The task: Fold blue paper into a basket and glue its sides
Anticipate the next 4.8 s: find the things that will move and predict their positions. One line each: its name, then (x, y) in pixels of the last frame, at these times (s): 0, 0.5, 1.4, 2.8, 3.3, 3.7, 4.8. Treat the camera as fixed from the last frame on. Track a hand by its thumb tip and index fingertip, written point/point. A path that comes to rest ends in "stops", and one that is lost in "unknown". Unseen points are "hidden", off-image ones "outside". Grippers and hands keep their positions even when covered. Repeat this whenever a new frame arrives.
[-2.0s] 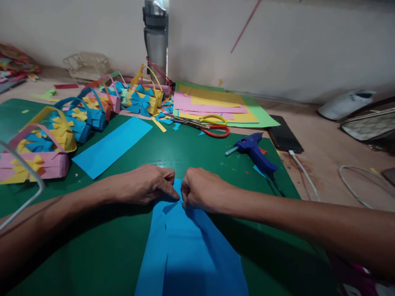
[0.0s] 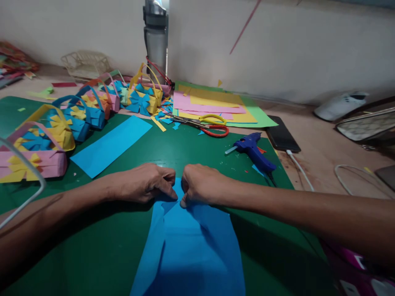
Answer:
folded blue paper sheet: (188, 243) (185, 240) (190, 244) (159, 245) (162, 234) (169, 202) (176, 202)
left hand: (165, 188)/(176, 202) (162, 189)/(184, 204) (160, 194)/(177, 204) (163, 198)/(179, 210) (164, 187)/(187, 196) outside/(188, 246) unknown
right hand: (184, 207)/(187, 196) (186, 202)/(186, 196) (187, 208)/(185, 190) (221, 221)/(196, 214) (215, 217)/(203, 226) (198, 231)/(202, 243) (208, 203)/(222, 213)

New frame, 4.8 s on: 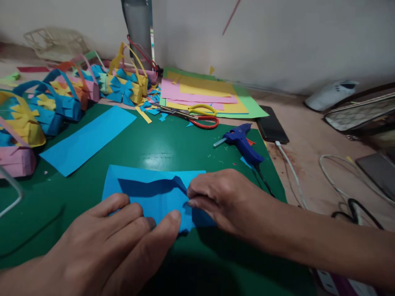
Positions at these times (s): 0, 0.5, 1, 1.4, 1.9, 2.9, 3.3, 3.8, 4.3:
folded blue paper sheet: (157, 198) (155, 191) (159, 199) (165, 194) (163, 190) (161, 193) (148, 214) (147, 204) (162, 199)
right hand: (191, 198)/(205, 209) (183, 204)/(187, 209) (183, 207)/(191, 210) (180, 207)/(187, 204) (178, 201)/(181, 199) (183, 208)/(186, 209) (187, 242)/(176, 232) (192, 232)/(189, 232) unknown

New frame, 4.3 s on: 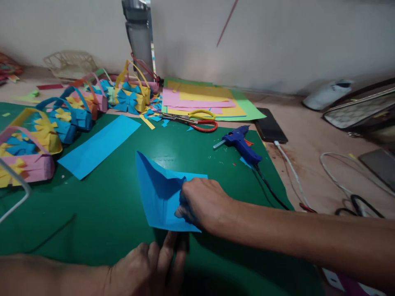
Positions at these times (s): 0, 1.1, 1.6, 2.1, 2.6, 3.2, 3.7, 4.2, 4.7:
folded blue paper sheet: (167, 200) (145, 240) (176, 245) (195, 225) (177, 247) (171, 240) (169, 246) (167, 249) (169, 250)
blue hot glue gun: (240, 141) (240, 141) (240, 141) (241, 139) (264, 128) (210, 173) (182, 168) (174, 167) (178, 169)

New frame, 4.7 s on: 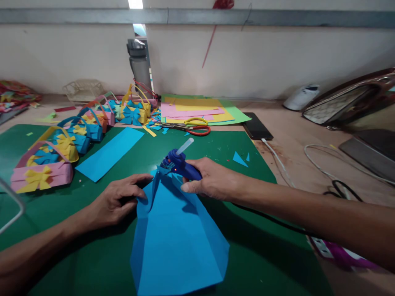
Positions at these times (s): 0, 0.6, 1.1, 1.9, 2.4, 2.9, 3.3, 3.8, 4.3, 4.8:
folded blue paper sheet: (177, 235) (179, 234) (181, 227) (182, 230) (183, 230) (182, 227) (180, 229) (180, 224) (179, 222) (183, 222)
blue hot glue gun: (179, 165) (180, 171) (177, 165) (178, 170) (235, 164) (236, 166) (211, 155) (194, 158) (176, 158) (171, 160)
left hand: (137, 196)/(145, 201) (137, 196)/(145, 200) (138, 196)/(146, 199) (139, 196)/(147, 199) (145, 199)/(155, 176) (148, 190)/(162, 178) (154, 191)/(167, 190) (147, 190)/(156, 188) (143, 193)/(148, 190) (144, 192)/(150, 188)
right hand: (181, 189)/(187, 182) (183, 197)/(190, 190) (181, 187)/(190, 181) (184, 194)/(193, 187) (220, 177)/(214, 170) (221, 179)/(216, 177) (203, 180)/(198, 171) (191, 186)/(191, 180) (178, 182)/(181, 177) (173, 181)/(178, 177)

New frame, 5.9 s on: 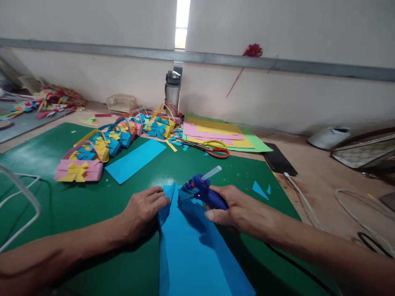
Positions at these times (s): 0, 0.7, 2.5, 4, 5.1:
folded blue paper sheet: (195, 247) (196, 246) (194, 251) (197, 256) (196, 257)
blue hot glue gun: (201, 191) (223, 158) (231, 203) (187, 183) (188, 184)
left hand: (163, 206)/(170, 204) (163, 206)/(171, 201) (173, 217)/(173, 209) stops
right hand: (203, 214)/(213, 209) (210, 177)/(211, 172) (226, 228)/(227, 225) (197, 203)/(207, 199) (199, 204)/(206, 200)

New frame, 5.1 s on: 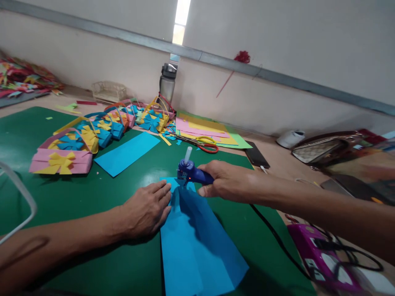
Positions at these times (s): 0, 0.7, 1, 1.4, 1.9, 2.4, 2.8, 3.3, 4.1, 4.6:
folded blue paper sheet: (195, 240) (193, 241) (193, 241) (194, 238) (189, 240) (188, 238) (186, 236) (187, 230) (185, 221) (185, 223)
blue hot glue gun: (191, 173) (195, 173) (192, 174) (189, 165) (253, 144) (227, 170) (229, 171) (234, 175) stops
left hand: (171, 208)/(172, 195) (171, 207)/(172, 196) (171, 208)/(172, 196) (171, 207)/(173, 195) (170, 211)/(173, 197) (170, 202)/(177, 195) (169, 203)/(176, 196) (181, 202)/(181, 198) (179, 202)/(180, 194) (179, 201)/(180, 189)
right hand: (201, 191)/(206, 188) (205, 192)/(211, 188) (203, 192)/(209, 189) (199, 182)/(204, 179) (261, 159)/(268, 130) (250, 176)/(233, 161) (245, 186)/(234, 174) (200, 194)/(194, 189) (197, 200)/(186, 191) (191, 197)/(181, 187)

